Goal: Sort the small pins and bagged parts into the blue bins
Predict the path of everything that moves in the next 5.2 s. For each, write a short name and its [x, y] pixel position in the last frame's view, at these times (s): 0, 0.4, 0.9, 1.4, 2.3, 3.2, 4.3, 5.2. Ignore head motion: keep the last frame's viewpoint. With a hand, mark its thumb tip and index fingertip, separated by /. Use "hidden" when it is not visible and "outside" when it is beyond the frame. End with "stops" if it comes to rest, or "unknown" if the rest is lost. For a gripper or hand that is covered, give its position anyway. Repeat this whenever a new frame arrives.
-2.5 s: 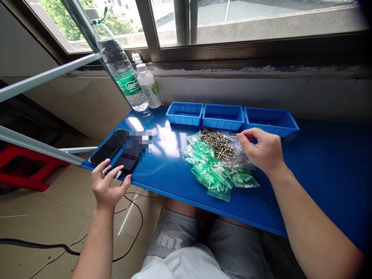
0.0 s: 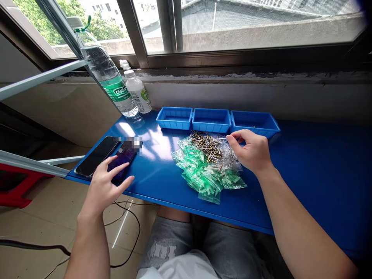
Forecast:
small metal pin: [224, 137] [224, 138] [224, 138] [223, 138] [226, 136] [255, 118] [252, 127] [252, 127]
left hand: [132, 175]/[129, 165] [123, 169]/[116, 159] [123, 173]/[120, 167] [120, 171]/[115, 164] [222, 138]/[218, 145] [210, 137]/[211, 138] [108, 176]/[105, 160] [108, 176]/[106, 162]
right hand: [228, 136]/[228, 140] [228, 137]/[228, 141] [228, 137]/[228, 141] [227, 137]/[227, 141] [225, 139]/[228, 135] [253, 120]/[250, 118] [224, 138]/[221, 138] [223, 139]/[222, 138]

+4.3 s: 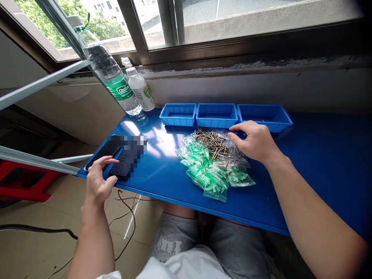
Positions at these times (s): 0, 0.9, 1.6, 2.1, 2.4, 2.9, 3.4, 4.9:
left hand: [115, 174]/[111, 158] [115, 174]/[113, 161] [115, 174]/[115, 163] [111, 170]/[112, 162] [158, 160]/[162, 158] [211, 145]/[212, 149] [213, 148]/[215, 150] [215, 138]/[211, 132]
right hand: [229, 133]/[227, 133] [229, 134]/[227, 133] [229, 134]/[227, 133] [226, 136]/[225, 133] [217, 149]/[215, 141] [219, 146]/[218, 149] [224, 146]/[224, 151] [236, 128]/[254, 106]

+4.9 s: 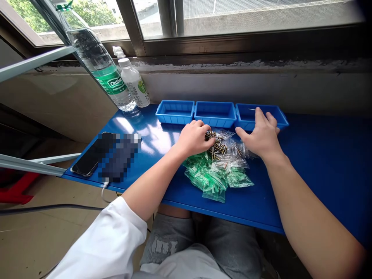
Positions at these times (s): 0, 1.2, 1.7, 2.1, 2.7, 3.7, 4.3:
small metal pin: hidden hidden [221, 133] [222, 130] [234, 116] hidden hidden
left hand: [214, 138]/[209, 131] [215, 134]/[218, 136] [215, 135]/[215, 137] [215, 131]/[214, 135] [216, 136]/[212, 139] [218, 139]/[220, 142] [218, 137]/[222, 138]
right hand: [235, 127]/[252, 106] [215, 144]/[210, 138] [222, 133]/[222, 137] [224, 132]/[221, 126] [236, 126]/[234, 112] [228, 129]/[228, 124] [220, 142]/[214, 139]

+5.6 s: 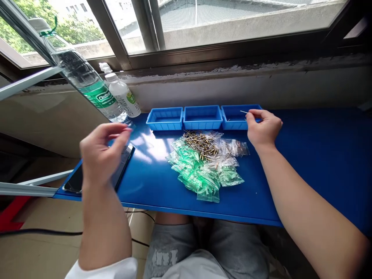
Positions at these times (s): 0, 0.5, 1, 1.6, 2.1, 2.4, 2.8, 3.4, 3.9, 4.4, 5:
left hand: [131, 134]/[129, 127] [96, 170]/[94, 168] [99, 170]/[95, 168] [111, 165]/[101, 164] [115, 157]/[106, 158] [100, 171]/[102, 161] [109, 175]/[116, 164] [100, 172]/[102, 164] [121, 156]/[115, 148] [123, 155]/[116, 147] [111, 157]/[110, 151]

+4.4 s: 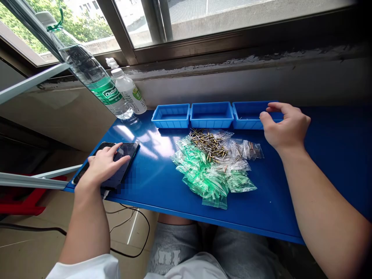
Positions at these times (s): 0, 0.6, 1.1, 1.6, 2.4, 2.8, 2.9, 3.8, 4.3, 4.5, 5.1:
left hand: [128, 153]/[122, 143] [116, 154]/[115, 148] [112, 168]/[110, 162] [112, 171]/[108, 164] [118, 162]/[110, 165] [119, 161]/[110, 166] [119, 159]/[111, 165] [111, 177]/[106, 169] [108, 176]/[105, 170] [110, 172]/[105, 169] [109, 169]/[106, 169]
right hand: [262, 113]/[264, 104] [259, 115]/[261, 106] [257, 116]/[260, 106] [256, 116]/[259, 106] [255, 117]/[259, 107] stops

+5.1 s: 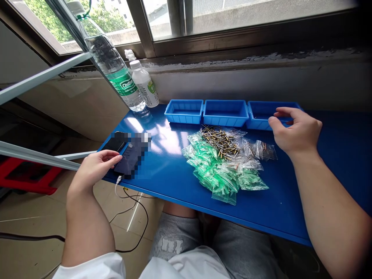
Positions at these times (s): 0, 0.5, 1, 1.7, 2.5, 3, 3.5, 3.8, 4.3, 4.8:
left hand: [123, 156]/[119, 157] [124, 153]/[123, 154] [130, 153]/[124, 154] [133, 160]/[124, 154] [128, 169]/[121, 157] [123, 161]/[120, 156] [121, 159]/[128, 152] [124, 154]/[126, 150] [202, 125]/[191, 136] [217, 133]/[215, 131]
right hand: [270, 117]/[273, 108] [271, 117]/[274, 109] [271, 117]/[274, 108] [270, 117]/[273, 109] [269, 118]/[272, 109] [269, 118]/[273, 108] [270, 117]/[272, 109] [269, 117]/[272, 109] [246, 130]/[245, 135] [237, 138]/[236, 135]

